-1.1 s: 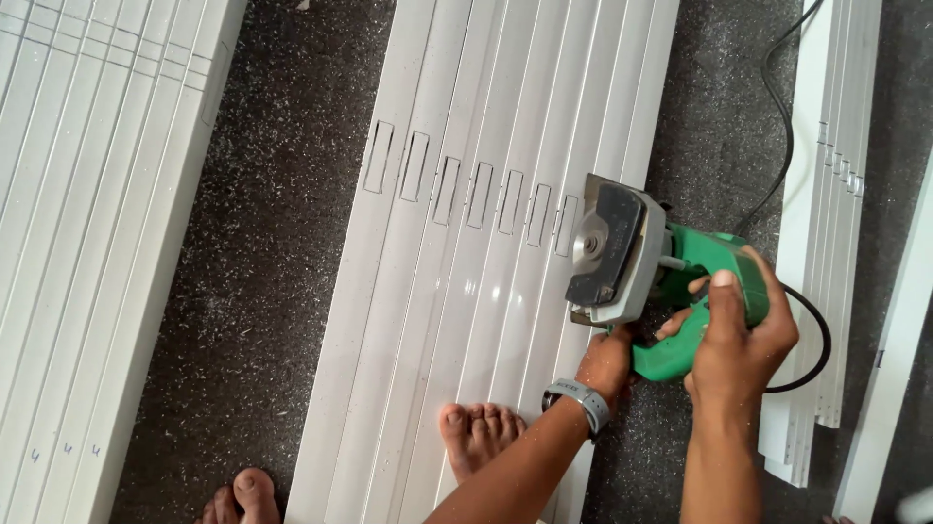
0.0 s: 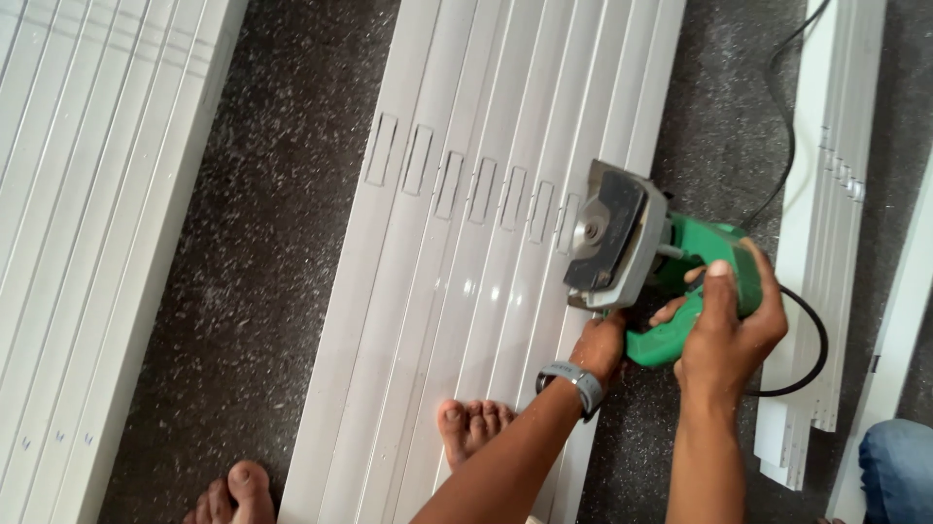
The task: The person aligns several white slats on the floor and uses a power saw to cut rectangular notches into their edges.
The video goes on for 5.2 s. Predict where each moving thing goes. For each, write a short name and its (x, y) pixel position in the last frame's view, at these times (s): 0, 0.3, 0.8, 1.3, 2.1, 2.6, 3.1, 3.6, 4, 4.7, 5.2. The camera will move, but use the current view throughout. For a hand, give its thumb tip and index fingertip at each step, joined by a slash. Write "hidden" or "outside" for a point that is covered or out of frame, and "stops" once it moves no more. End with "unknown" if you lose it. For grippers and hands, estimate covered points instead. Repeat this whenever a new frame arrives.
green and grey power saw: (656, 262) (661, 247) (666, 249) (688, 228) (682, 256) (664, 287) (663, 276) (660, 272) (660, 267) (657, 267) (663, 250)
left hand: (619, 308)/(631, 329) (623, 292)/(631, 319) (631, 294)/(648, 329) outside (451, 523)/(406, 497) (621, 349)/(645, 378) (636, 335)/(649, 366) (633, 328)/(641, 356) (632, 323)/(644, 353) (626, 316)/(637, 348) (630, 298)/(639, 329)
right hand: (716, 263)/(733, 234) (721, 247)/(735, 220) (737, 242)/(755, 214) (784, 163)/(773, 165) (759, 220)/(748, 220) (731, 265)/(753, 230) (721, 275)/(721, 254) (714, 276)/(728, 249) (716, 276)/(735, 247) (711, 274)/(728, 242) (714, 253)/(728, 224)

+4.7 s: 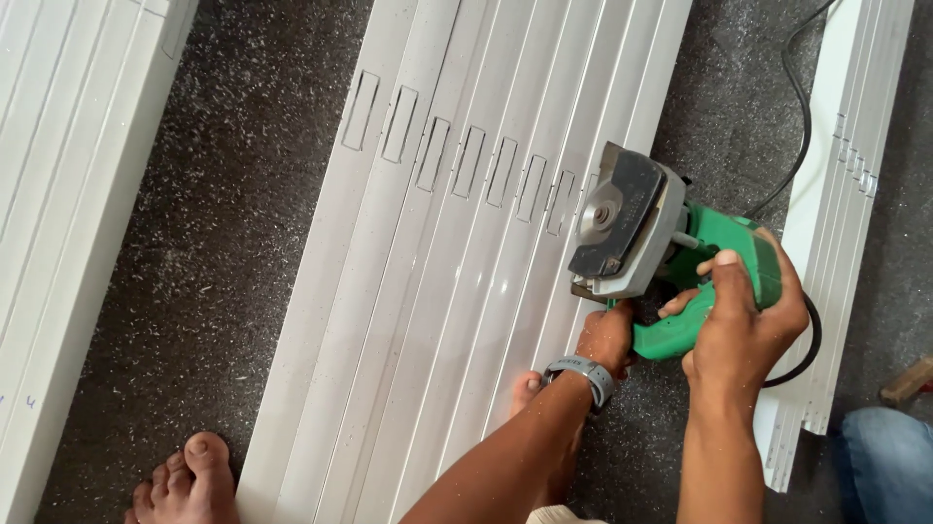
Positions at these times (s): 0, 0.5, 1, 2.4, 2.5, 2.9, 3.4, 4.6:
green and grey power saw: (665, 247) (672, 230) (698, 251) (687, 250) (688, 249) (693, 242) (693, 233) (709, 274)
left hand: (627, 298)/(635, 330) (633, 280)/(638, 312) (654, 303)/(663, 334) (653, 299)/(652, 325) (653, 298)/(646, 322) (652, 294)/(652, 320) (653, 288)/(657, 315) (669, 322)/(666, 346)
right hand: (725, 256)/(745, 224) (730, 233)/(746, 205) (762, 244)/(764, 222) (755, 264)/(775, 233) (754, 265)/(777, 232) (757, 257)/(777, 226) (759, 246)/(783, 214) (778, 292)/(804, 257)

